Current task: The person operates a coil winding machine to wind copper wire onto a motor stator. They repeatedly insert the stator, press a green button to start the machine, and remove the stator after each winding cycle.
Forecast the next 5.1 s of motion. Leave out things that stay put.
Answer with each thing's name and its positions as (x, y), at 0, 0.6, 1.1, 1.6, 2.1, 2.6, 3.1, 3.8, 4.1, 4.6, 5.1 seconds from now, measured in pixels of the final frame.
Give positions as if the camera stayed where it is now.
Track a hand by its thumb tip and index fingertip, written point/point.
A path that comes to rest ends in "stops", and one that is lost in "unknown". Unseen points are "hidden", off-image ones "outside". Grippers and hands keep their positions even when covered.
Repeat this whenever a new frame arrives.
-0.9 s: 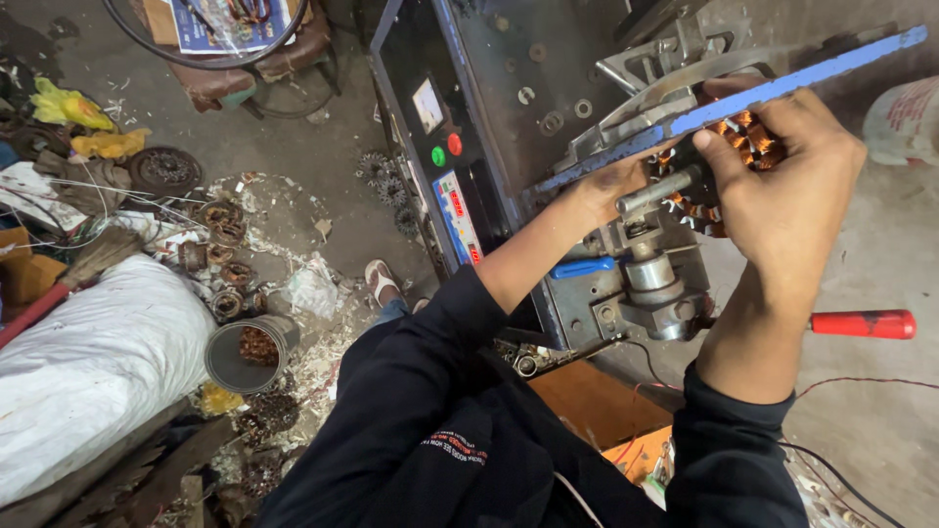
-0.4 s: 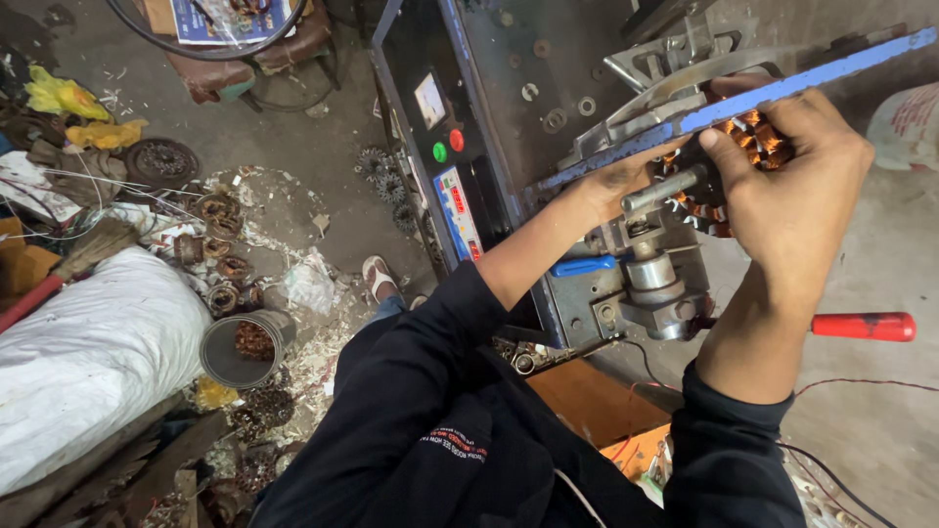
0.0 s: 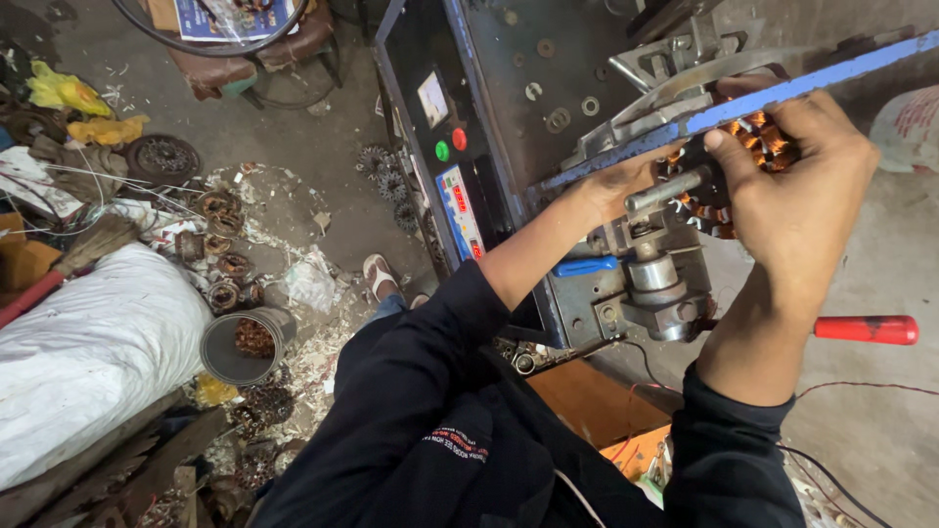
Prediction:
left hand: (665, 144)/(694, 126) (663, 151)/(693, 133) (641, 147)/(686, 124) (655, 148)/(682, 122) (674, 143)/(693, 125) (676, 141)/(693, 129) (666, 161)/(699, 143) (662, 158)/(703, 138) (672, 143)/(699, 119) (679, 151)/(708, 130) (644, 158)/(691, 113)

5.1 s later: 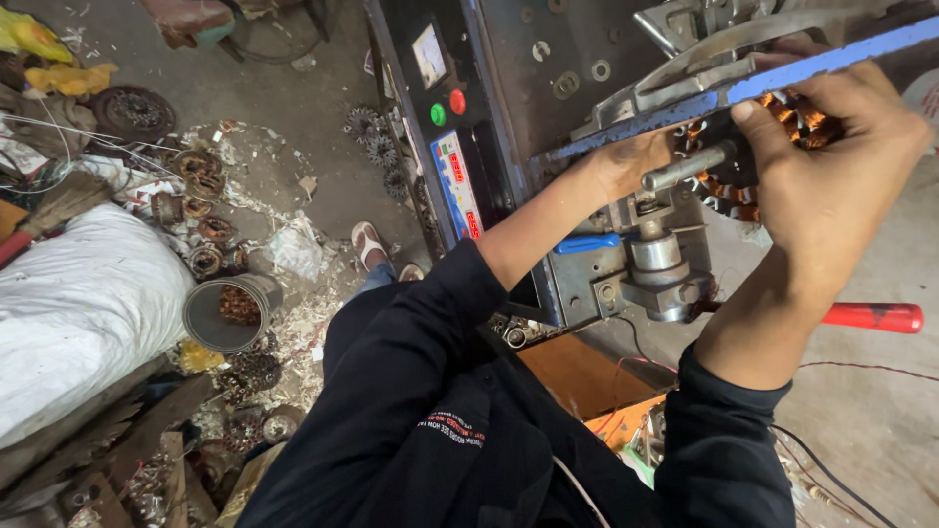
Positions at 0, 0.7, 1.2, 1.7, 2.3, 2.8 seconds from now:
left hand: (653, 130)/(706, 81) (688, 114)/(718, 98) (660, 132)/(713, 87) (703, 111)/(717, 100) (697, 134)/(724, 114) (668, 127)/(710, 88)

